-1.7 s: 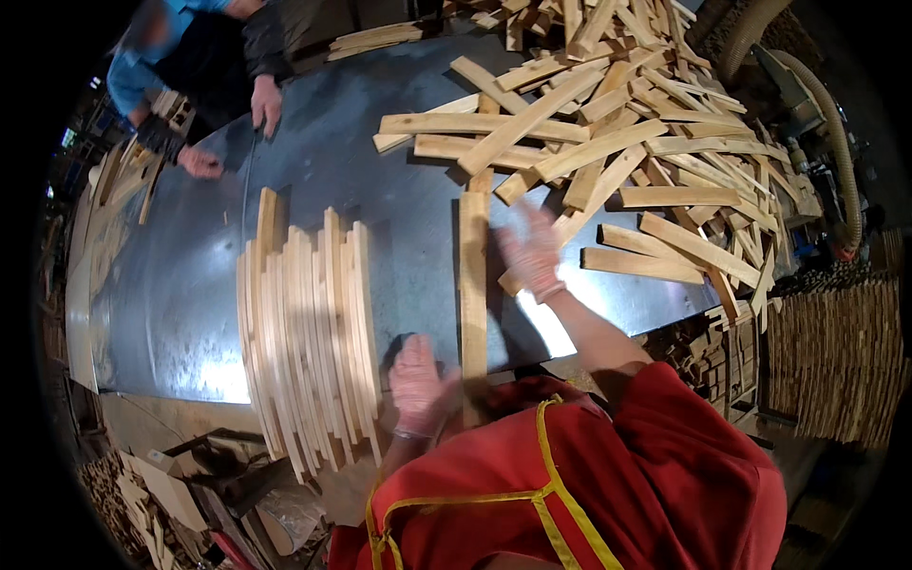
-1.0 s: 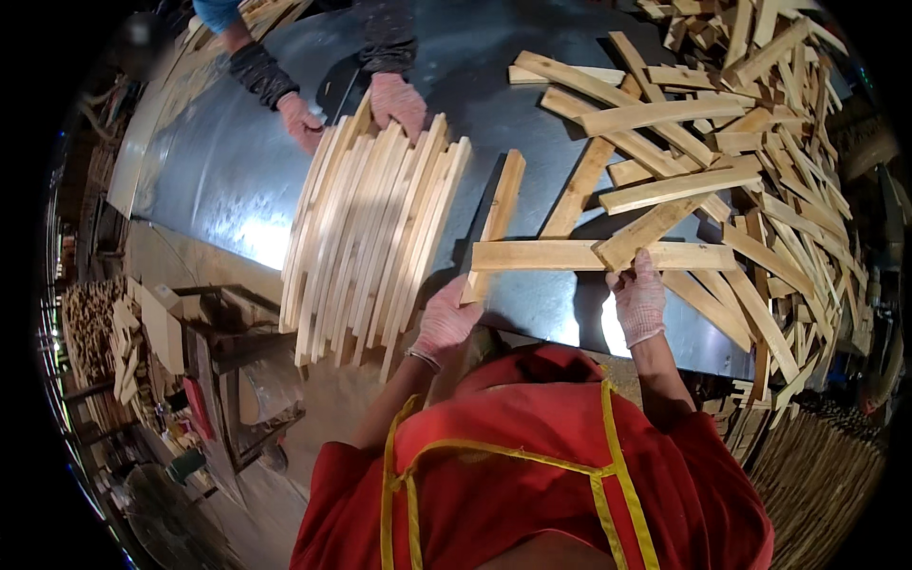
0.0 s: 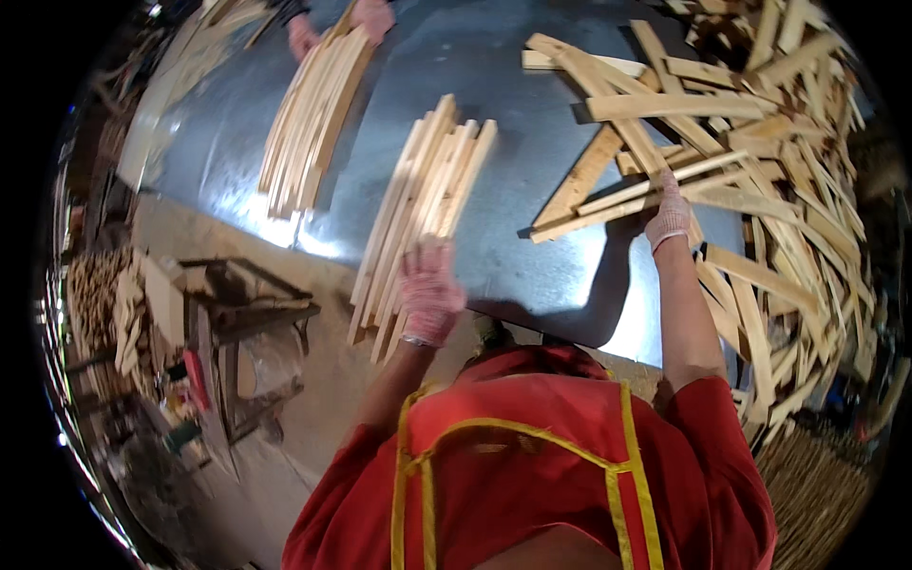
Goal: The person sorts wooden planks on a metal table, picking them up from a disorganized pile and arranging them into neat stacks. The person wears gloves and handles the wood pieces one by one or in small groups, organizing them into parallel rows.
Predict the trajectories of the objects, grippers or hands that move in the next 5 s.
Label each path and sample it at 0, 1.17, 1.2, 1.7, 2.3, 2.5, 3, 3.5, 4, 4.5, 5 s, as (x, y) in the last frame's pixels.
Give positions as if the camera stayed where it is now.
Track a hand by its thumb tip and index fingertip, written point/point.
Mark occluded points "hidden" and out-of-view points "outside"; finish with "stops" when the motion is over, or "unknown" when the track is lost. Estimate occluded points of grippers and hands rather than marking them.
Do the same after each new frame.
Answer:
row of stacked wooden planks: (420, 221) (420, 221) (420, 221) (420, 221) (420, 221) (420, 221) (420, 221) (434, 218) (361, 183) (351, 179) (356, 208)
thin pale wooden plank: (641, 197) (462, 230) (462, 230) hidden hidden hidden hidden hidden hidden hidden hidden
light tan wooden plank: hidden hidden hidden hidden (469, 206) (474, 216) (412, 158) (449, 212) hidden hidden hidden
long wooden plank: hidden (602, 175) (602, 175) (602, 175) (602, 175) (602, 175) (602, 175) (602, 175) (602, 175) (575, 176) (529, 237)
left hand: (458, 282)/(446, 242) (438, 299)/(419, 269) (438, 296)/(420, 267) (433, 176)/(423, 173) (443, 266)/(427, 228) (459, 280)/(441, 240) (417, 157)/(416, 152) (401, 245)/(376, 217) (371, 238)/(337, 203) (344, 231)/(324, 197) (336, 243)/(318, 221)
right hand: (658, 174)/(660, 180) (477, 151)/(493, 124) (475, 139)/(489, 111) (445, 283)/(437, 247) (506, 152)/(507, 128) (481, 160)/(484, 129) (414, 260)/(443, 230) (541, 139)/(541, 147) (360, 213)/(386, 198) (548, 211)/(574, 183) (535, 235)/(556, 203)

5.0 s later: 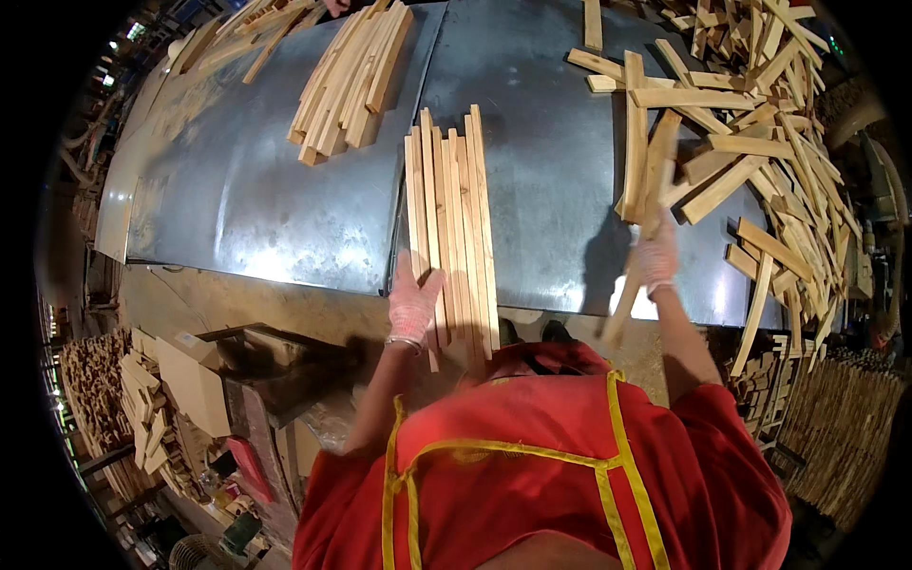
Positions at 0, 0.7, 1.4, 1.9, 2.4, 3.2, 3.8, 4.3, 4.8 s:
row of stacked wooden planks: (450, 235) (439, 204) (435, 214) stops
straight tan wooden plank: (634, 135) (634, 135) (627, 131) (588, 224) (486, 226) hidden hidden hidden hidden
slim pale wooden plank: (754, 313) (754, 313) (729, 309) (621, 250) hidden hidden hidden hidden hidden
whitish wooden plank: hidden hidden hidden hidden hidden (752, 194) (658, 107) (572, 170) (507, 221)
dark brown wooden plank: hidden hidden hidden hidden hidden (714, 155) (612, 187) (584, 227) (605, 215)
orange-brown wooden plank: hidden hidden (746, 152) (746, 152) (746, 152) (746, 152) (714, 172) (654, 147) (654, 147)
left hand: (440, 274)/(404, 254) (429, 225)/(396, 196) (599, 218)/(590, 171) (569, 330)/(558, 300) (471, 317)/(453, 292) (706, 165)/(702, 134) (611, 211)/(607, 204) (556, 267)/(555, 262) (651, 280)/(642, 235)
right hand: (638, 240)/(650, 211) (584, 250)/(585, 220) (726, 310)/(733, 293) (619, 242)/(608, 230) (608, 250)/(594, 245) (726, 185)/(720, 187) (703, 181)/(705, 175) (587, 258)/(581, 251) (695, 202)/(694, 191)

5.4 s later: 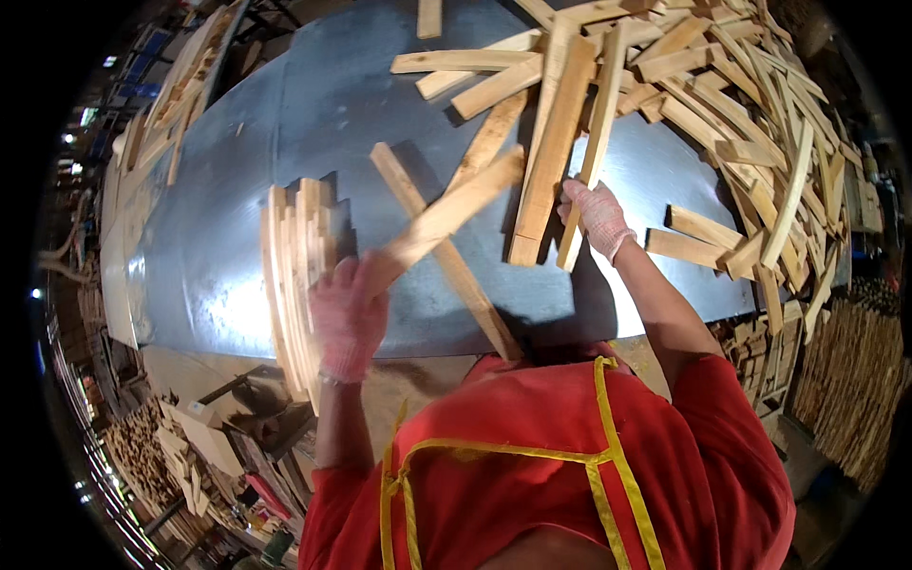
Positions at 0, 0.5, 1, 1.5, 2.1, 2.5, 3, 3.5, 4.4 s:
dark brown wooden plank: (446, 256) (446, 256) (446, 256) (430, 238) (327, 279) hidden hidden hidden hidden
knotted pale wooden plank: (594, 145) (479, 182) (458, 209) hidden hidden hidden hidden hidden hidden
smooth tan wooden plank: (442, 221) (374, 268) (325, 314) hidden hidden hidden hidden hidden hidden
rough yellowish wooden plank: hidden (524, 133) (524, 133) (544, 162) (570, 215) (811, 347) (803, 357) hidden hidden
golden wooden plank: hidden hidden hidden hidden hidden hidden (734, 267) (735, 283) (530, 354)
light wooden plank: hidden hidden hidden hidden hidden hidden (749, 226) (744, 232) (502, 244)
cream wooden plank: (788, 192) (788, 192) (788, 192) (788, 192) (788, 192) (788, 192) (788, 192) (759, 194) (549, 218)
long cream wooden plank: hidden hidden hidden hidden hidden hidden (807, 278) (807, 278) (650, 190)
left hand: (377, 292)/(372, 253) (387, 346)/(401, 325) (480, 306)/(470, 282) (447, 256)/(418, 229) (334, 322)/(320, 298) (474, 265)/(471, 230) (721, 231)/(710, 193) (737, 241)/(726, 211) (440, 316)/(436, 289)
right hand: (564, 182)/(564, 186) (489, 233)/(507, 210) (483, 278)/(480, 258) (536, 229)/(535, 212) (565, 279)/(571, 256) (755, 346)/(767, 338) (772, 362)/(774, 364) (780, 320)/(772, 321) (641, 281)/(637, 264)

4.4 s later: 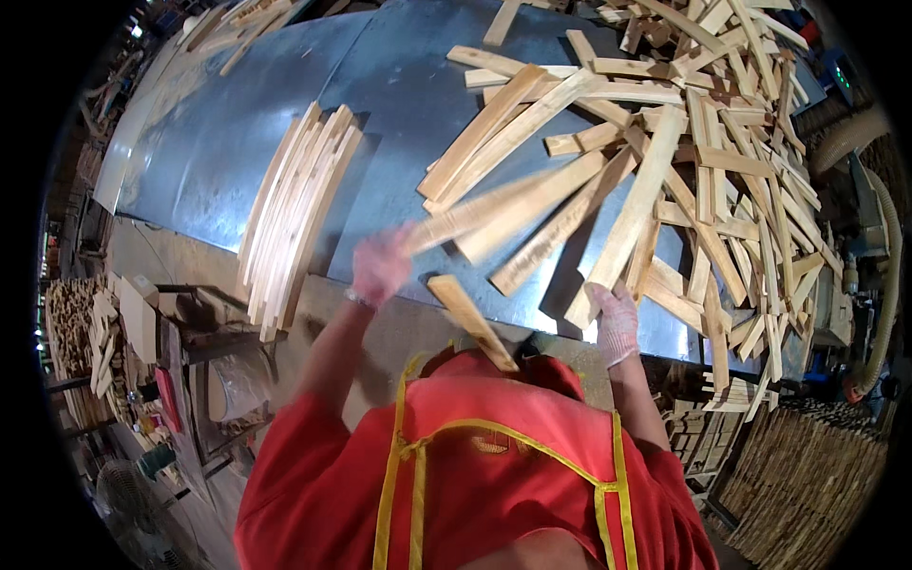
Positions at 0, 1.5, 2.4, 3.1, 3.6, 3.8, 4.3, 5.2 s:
orange-brown wooden plank: (477, 131) (477, 131) (477, 131) (388, 221) (288, 203) (288, 203) (288, 203) (329, 186)
light wooden plank: (484, 211) (318, 230) hidden hidden hidden hidden hidden hidden
cream wooden plank: (532, 207) (434, 105) (341, 207) hidden hidden hidden hidden hidden
long cream wooden plank: (627, 217) (534, 166) (357, 203) (364, 197) (286, 190) (325, 186) (439, 181) (415, 218)
mottled wooden plank: (510, 140) (510, 140) (510, 140) (436, 204) (358, 229) (378, 219) (387, 200) (397, 230)
left hand: (405, 255)/(413, 230) (414, 298)/(393, 261) (333, 274)/(327, 249) (339, 270)/(334, 238) (286, 268)/(268, 236) (313, 263)/(295, 231) (404, 264)/(376, 232) (373, 261)/(363, 226)
right hand: (596, 286)/(597, 275) (485, 222)/(503, 203) (426, 163)/(459, 146) (418, 233)/(456, 204) (351, 264)/(363, 243) (376, 258)/(397, 233) (416, 235)/(441, 219) (393, 249)/(428, 225)

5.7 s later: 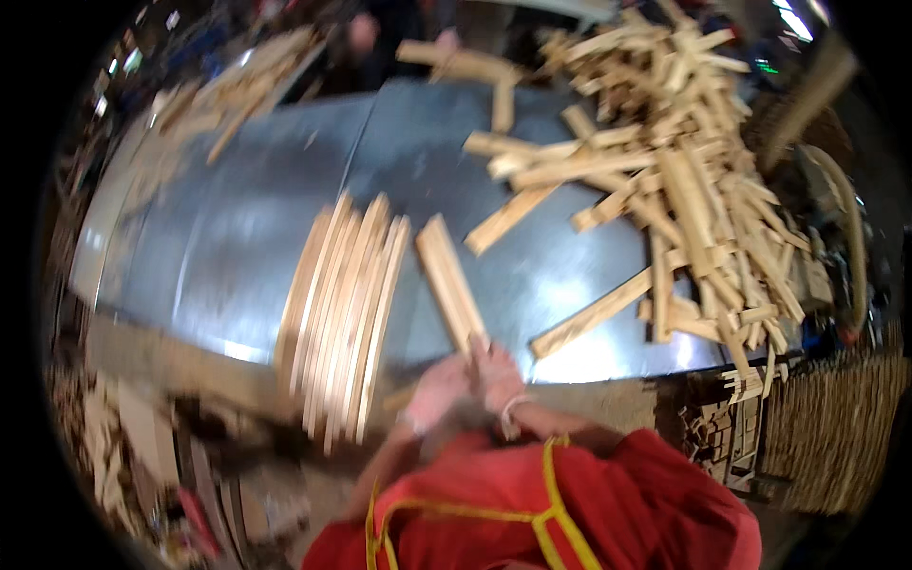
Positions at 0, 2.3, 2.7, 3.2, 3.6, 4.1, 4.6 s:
golden wooden plank: (399, 398) (399, 398) (399, 398) (406, 394) (404, 414) (268, 474) (404, 319)
left hand: (465, 379)/(467, 365) (481, 521)/(480, 521) (444, 489)/(443, 489) (406, 403)/(401, 394) (433, 437)/(437, 435) (363, 504)/(360, 494) (405, 408)/(400, 390)
right hand: (473, 381)/(476, 338) (412, 345)/(403, 308) (428, 353)/(407, 310) (465, 337)/(450, 291) (444, 359)/(432, 315) (412, 373)/(399, 330) (418, 358)/(415, 352)

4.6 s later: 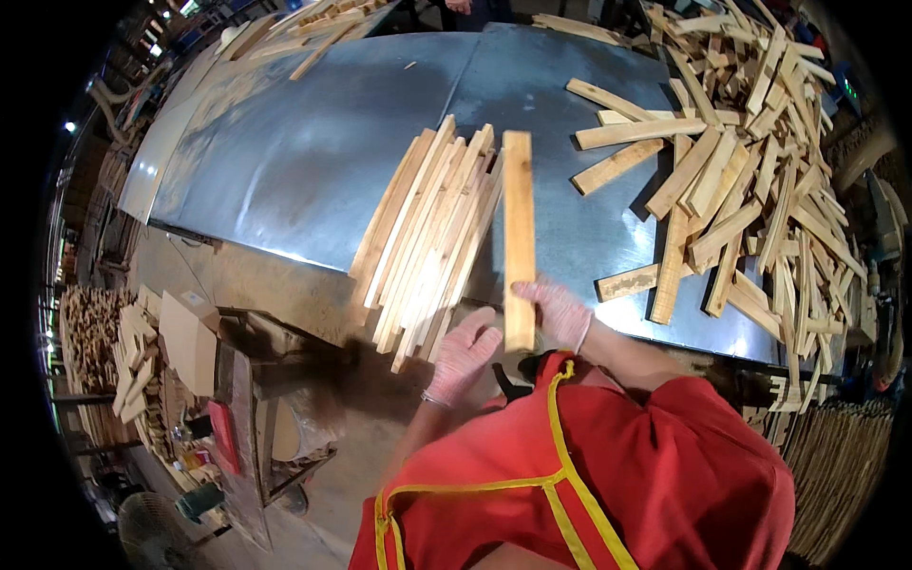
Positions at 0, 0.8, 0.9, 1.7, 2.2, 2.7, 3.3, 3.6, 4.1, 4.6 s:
row of stacked wooden planks: (428, 239) (434, 237) (442, 230) (370, 222) (362, 219) stops
golden wooden plank: (519, 239) (506, 218) (488, 216) hidden hidden hidden hidden hidden hidden hidden
curved yellowish wooden plank: hidden hidden hidden hidden (711, 236) (609, 217) (458, 228) (448, 207) (425, 183) (471, 207)
left hand: (495, 333)/(490, 315) (371, 275)/(370, 277) (385, 286)/(376, 284) (329, 253)/(317, 247) (397, 278)/(392, 244) (460, 279)/(445, 243) (394, 260)/(393, 235) (386, 261)/(387, 229) (435, 258)/(429, 241) (350, 346)/(356, 354)
right hand: (517, 285)/(512, 280) (502, 276)/(527, 252) (468, 271)/(509, 252) (401, 257)/(419, 230) (673, 245)/(703, 243) (594, 260)/(618, 235) (448, 269)/(454, 259) (411, 270)/(423, 265) (427, 250)/(415, 243) (464, 238)/(467, 234)

